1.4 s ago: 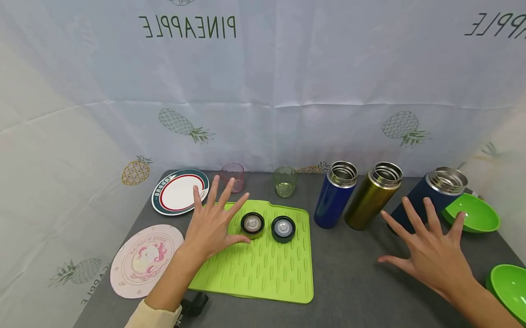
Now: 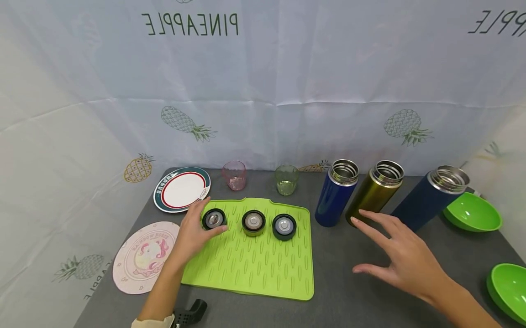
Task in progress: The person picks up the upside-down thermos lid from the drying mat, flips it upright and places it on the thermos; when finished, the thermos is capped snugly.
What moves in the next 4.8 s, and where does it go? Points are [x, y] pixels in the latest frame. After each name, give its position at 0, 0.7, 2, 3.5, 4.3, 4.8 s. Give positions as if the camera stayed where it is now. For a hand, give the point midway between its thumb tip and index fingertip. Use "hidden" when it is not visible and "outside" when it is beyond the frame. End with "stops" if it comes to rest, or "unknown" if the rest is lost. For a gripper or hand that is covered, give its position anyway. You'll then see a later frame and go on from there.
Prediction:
blue thermos lid: [215, 220] [215, 220] [293, 211] [305, 210] stops
left hand: [215, 213] [214, 220] [296, 213] [301, 207] [301, 212] [303, 211]
right hand: [354, 248] [345, 246] [312, 222] [316, 223] [318, 215] [320, 216]

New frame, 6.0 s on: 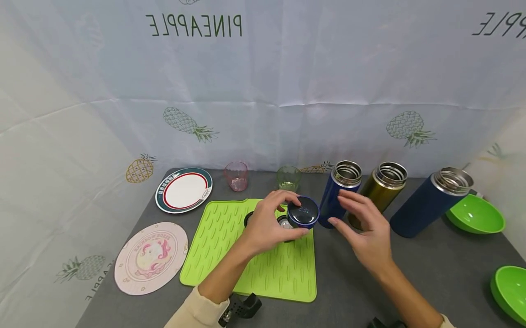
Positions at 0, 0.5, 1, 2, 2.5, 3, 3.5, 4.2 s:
blue thermos lid: [303, 212] [298, 214] [297, 209] [302, 172] [308, 173] [310, 175] [309, 175] [308, 180]
glossy blue thermos: [339, 194] [339, 194] [337, 195] [322, 197] stops
left hand: [305, 221] [300, 223] [298, 219] [302, 180] [309, 180] [311, 181] [319, 179] [321, 187]
right hand: [335, 213] [353, 197] [343, 195] [323, 195] stops

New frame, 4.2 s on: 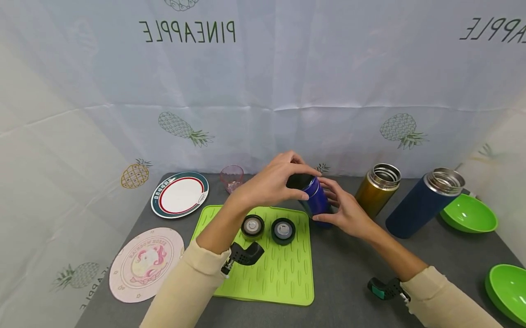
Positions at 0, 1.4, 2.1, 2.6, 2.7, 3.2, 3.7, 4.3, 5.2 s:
blue thermos lid: [303, 182] [303, 185] [304, 183] [303, 183] [304, 182] [305, 183] [305, 183] [321, 174] [336, 173]
glossy blue thermos: [317, 201] [317, 202] [317, 202] [317, 203] [317, 203] [317, 203] [316, 204] [321, 201] [328, 200]
left hand: [315, 189] [315, 191] [316, 187] [316, 184] [316, 185] [317, 187] [313, 201] [302, 182] [254, 217]
right hand: [316, 198] [316, 200] [315, 200] [315, 200] [315, 200] [315, 201] [317, 202] [325, 196] [333, 196]

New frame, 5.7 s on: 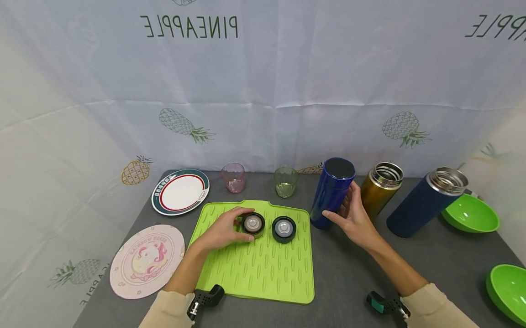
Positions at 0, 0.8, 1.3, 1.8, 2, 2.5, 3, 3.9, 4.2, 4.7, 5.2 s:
gold thermos lid: [253, 224] [256, 208] [286, 204] [307, 212] [309, 212] [311, 211] [310, 209] [312, 208] [314, 203] [314, 204] [309, 209]
left hand: [254, 227] [259, 211] [289, 207] [310, 214] [313, 216] [308, 206] [307, 209] [305, 206] [310, 209] [312, 214] [310, 218]
right hand: [335, 195] [358, 206] [335, 212] [317, 218] [318, 220] [321, 220] [324, 222] [325, 210] [327, 211] [326, 216] [331, 215]

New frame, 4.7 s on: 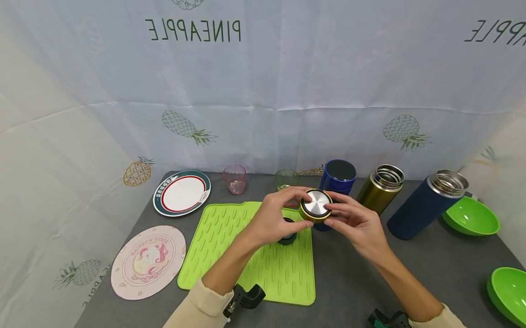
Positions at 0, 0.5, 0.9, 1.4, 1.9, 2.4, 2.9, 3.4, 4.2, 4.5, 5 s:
gold thermos lid: [316, 205] [311, 210] [300, 207] [300, 211] [300, 212] [302, 208] [325, 204] [354, 213] [352, 216] [353, 221] [352, 223]
gold thermos: [376, 195] [376, 195] [376, 195] [375, 198] [374, 199] [377, 204] [374, 219] [371, 231] [369, 233] stops
left hand: [313, 215] [311, 219] [300, 217] [299, 221] [301, 221] [302, 219] [324, 215] [354, 225] [353, 227] [361, 226] [359, 237]
right hand: [327, 218] [332, 217] [392, 199] [386, 198] [383, 200] [387, 206] [385, 222] [376, 232] [370, 234] stops

